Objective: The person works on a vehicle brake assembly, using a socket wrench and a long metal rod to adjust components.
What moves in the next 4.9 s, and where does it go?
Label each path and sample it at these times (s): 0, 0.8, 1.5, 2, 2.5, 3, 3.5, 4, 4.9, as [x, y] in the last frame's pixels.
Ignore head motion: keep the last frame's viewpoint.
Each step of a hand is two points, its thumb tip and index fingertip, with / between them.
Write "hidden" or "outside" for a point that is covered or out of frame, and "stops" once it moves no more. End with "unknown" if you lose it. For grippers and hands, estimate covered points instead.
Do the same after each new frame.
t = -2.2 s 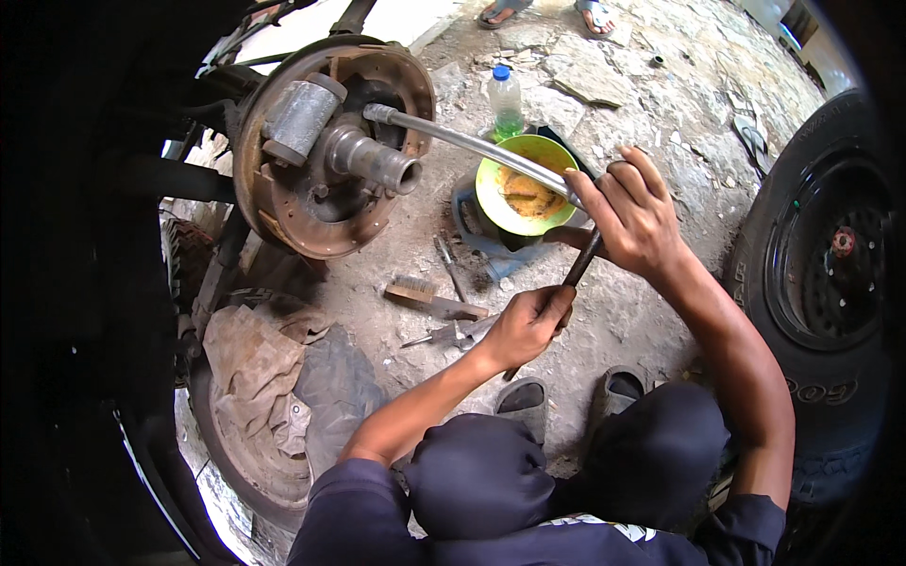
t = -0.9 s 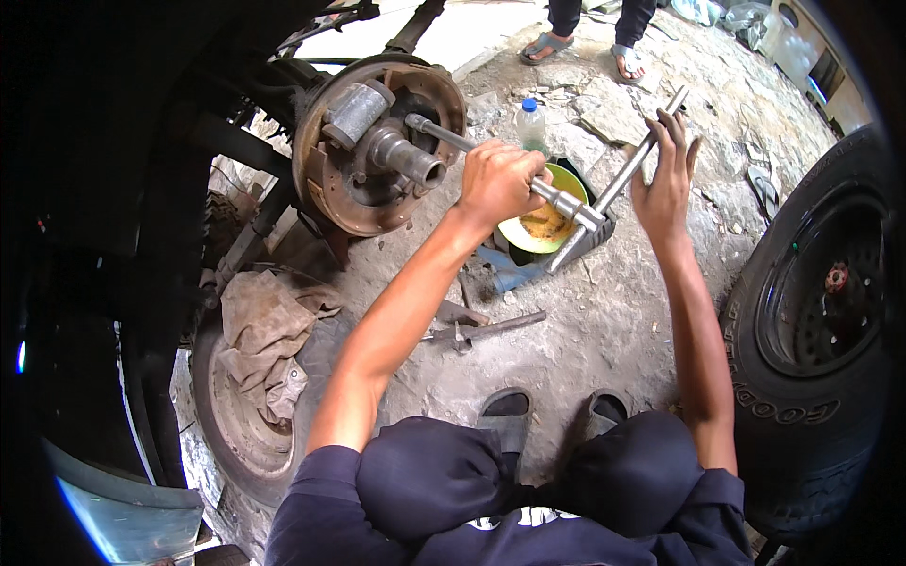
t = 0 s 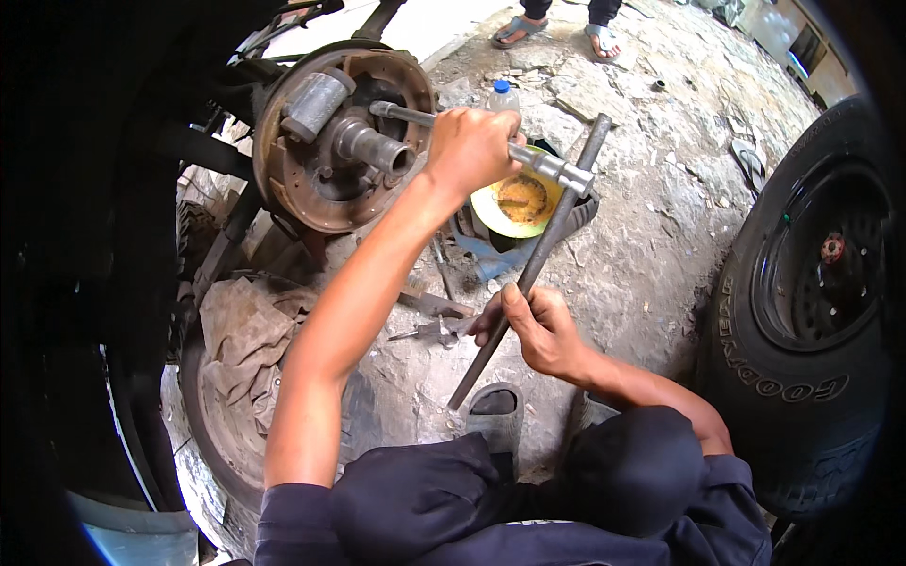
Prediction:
T-handle socket wrench with long extension: [545, 164] [526, 151] [527, 176] [536, 174] [524, 161] [541, 165] [549, 183] [508, 187] [487, 174]
left hand: [513, 145]/[506, 141] [521, 161]/[518, 147] [517, 152]/[504, 157] [520, 166]/[518, 166] [511, 141]/[499, 142] [520, 151]/[512, 151] [537, 179]/[534, 176] [515, 177]/[511, 168] [493, 156]/[476, 150]
right hand: [498, 296]/[484, 324] [542, 169]/[551, 149] [625, 100]/[649, 63] [553, 214]/[557, 241] [455, 303]/[461, 349] [567, 220]/[559, 221] [592, 175]/[569, 184] [537, 218]/[524, 178] [525, 222]/[497, 176]

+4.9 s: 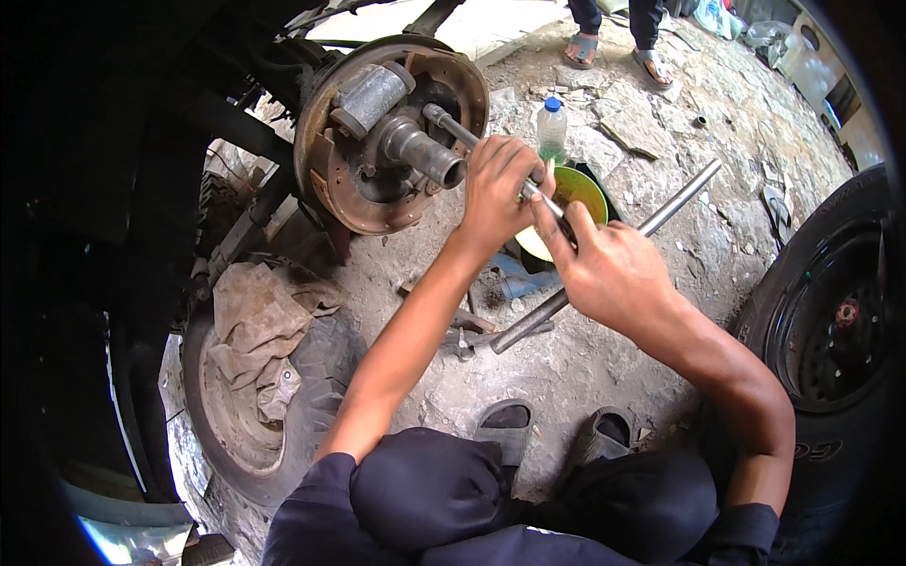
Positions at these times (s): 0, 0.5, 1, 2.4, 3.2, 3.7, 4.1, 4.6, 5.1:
T-handle socket wrench with long extension: [541, 201] [542, 172] [513, 186] [541, 174] [536, 187] [549, 190] [544, 180] stops
left hand: [547, 181]/[533, 174] [567, 322]/[607, 278] [713, 191]/[671, 185] [538, 317]/[571, 294] [691, 140]/[688, 148] [597, 315]/[625, 302] [550, 319]/[574, 306] stops
right hand: [573, 256]/[552, 206] [575, 252]/[561, 195] [569, 239]/[566, 246] [593, 233]/[563, 181] [583, 215]/[578, 223] [590, 265]/[580, 217] [595, 237]/[571, 191] [594, 236]/[570, 184] [589, 241]/[565, 188]

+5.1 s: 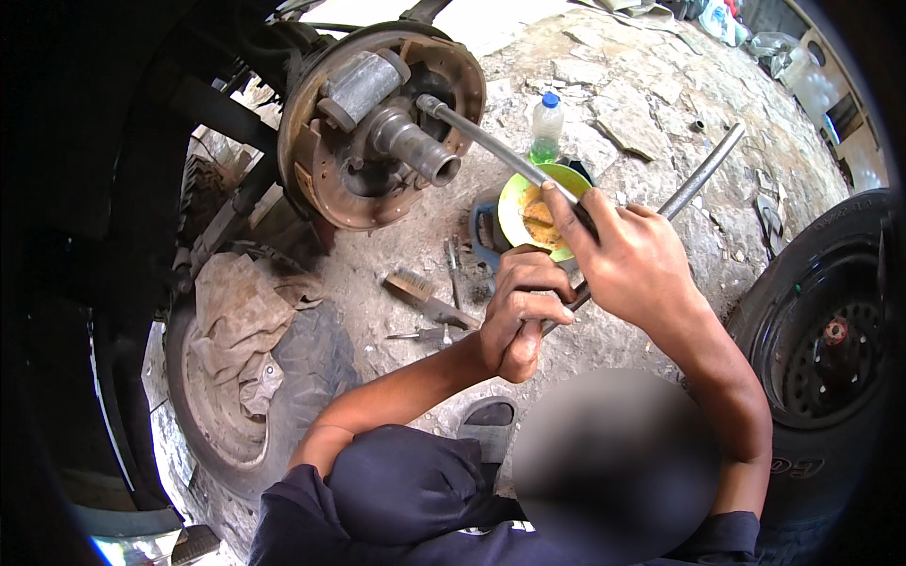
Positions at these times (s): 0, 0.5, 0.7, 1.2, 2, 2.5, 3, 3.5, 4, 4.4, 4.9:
T-handle socket wrench with long extension: [538, 178] [534, 185] [530, 179] [536, 174] [532, 196] [526, 201] [566, 260] [470, 256] [472, 247] [461, 279] [466, 290]
left hand: [539, 326]/[565, 313] [545, 323]/[573, 308] [548, 334]/[591, 317] [555, 340]/[607, 315] [460, 220]/[471, 197] [502, 183]/[528, 179] [521, 239]/[551, 224] [433, 233]/[465, 207] [418, 356]/[430, 295] [655, 262]/[617, 297] [593, 415]/[578, 367]
right hand: [584, 247]/[563, 190] [575, 255]/[553, 197] [577, 253]/[558, 192] [579, 243]/[570, 186] [573, 259]/[559, 207] [573, 276]/[560, 221] [615, 322]/[614, 272] [526, 325]/[503, 271] [523, 308]/[502, 249] [490, 313]/[486, 298] [526, 348]/[514, 305]

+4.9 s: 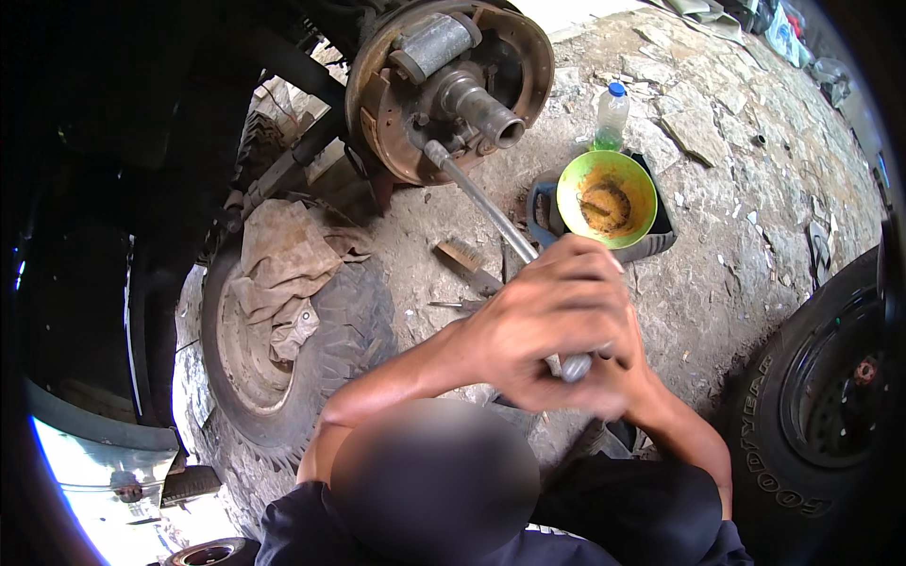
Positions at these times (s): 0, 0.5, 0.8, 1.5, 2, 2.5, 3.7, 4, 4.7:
T-handle socket wrench with long extension: [518, 243] [516, 226] [518, 210] [506, 231] [500, 228] [512, 243] [511, 219] [494, 220] [538, 264]
left hand: [630, 384]/[620, 336] [472, 179]/[453, 159] [461, 174]/[458, 162] [716, 263]/[667, 287] [738, 276]/[698, 276] [473, 179]/[448, 152] [404, 411]/[530, 381] [448, 311]/[575, 334] [443, 203]/[440, 181]
right hand: [569, 320]/[563, 271] [559, 304]/[537, 241] [571, 285]/[547, 225] [547, 288]/[551, 280] [541, 306]/[543, 315] [552, 319]/[537, 256] [565, 287]/[552, 215] [533, 301]/[540, 253] [552, 308]/[555, 266]

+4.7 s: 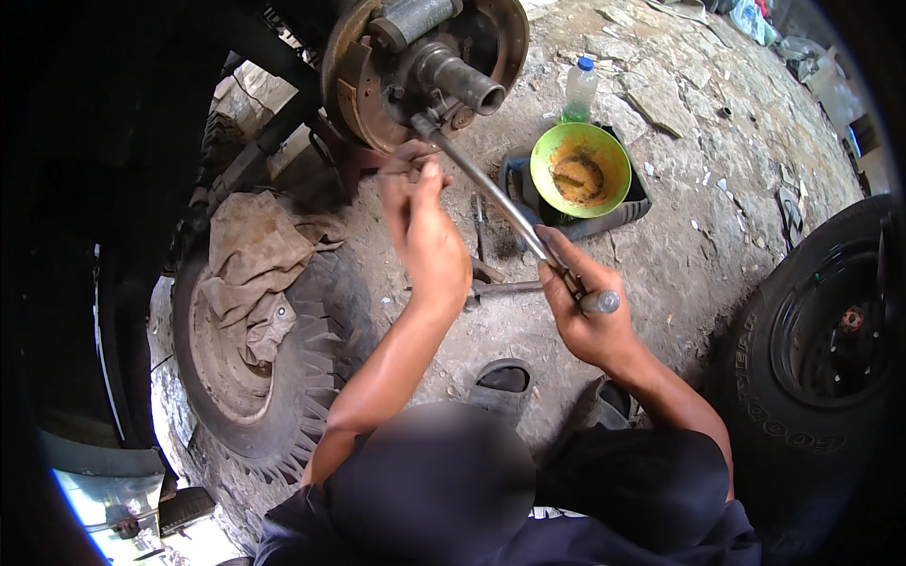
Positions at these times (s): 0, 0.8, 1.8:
T-handle socket wrench with long extension: [524, 229] [530, 173] [528, 210]
left hand: [425, 169]/[420, 147] [473, 135]/[453, 121] [471, 140]/[485, 130]
right hand: [543, 273]/[542, 230] [589, 235]/[558, 183] [537, 255]/[542, 217]

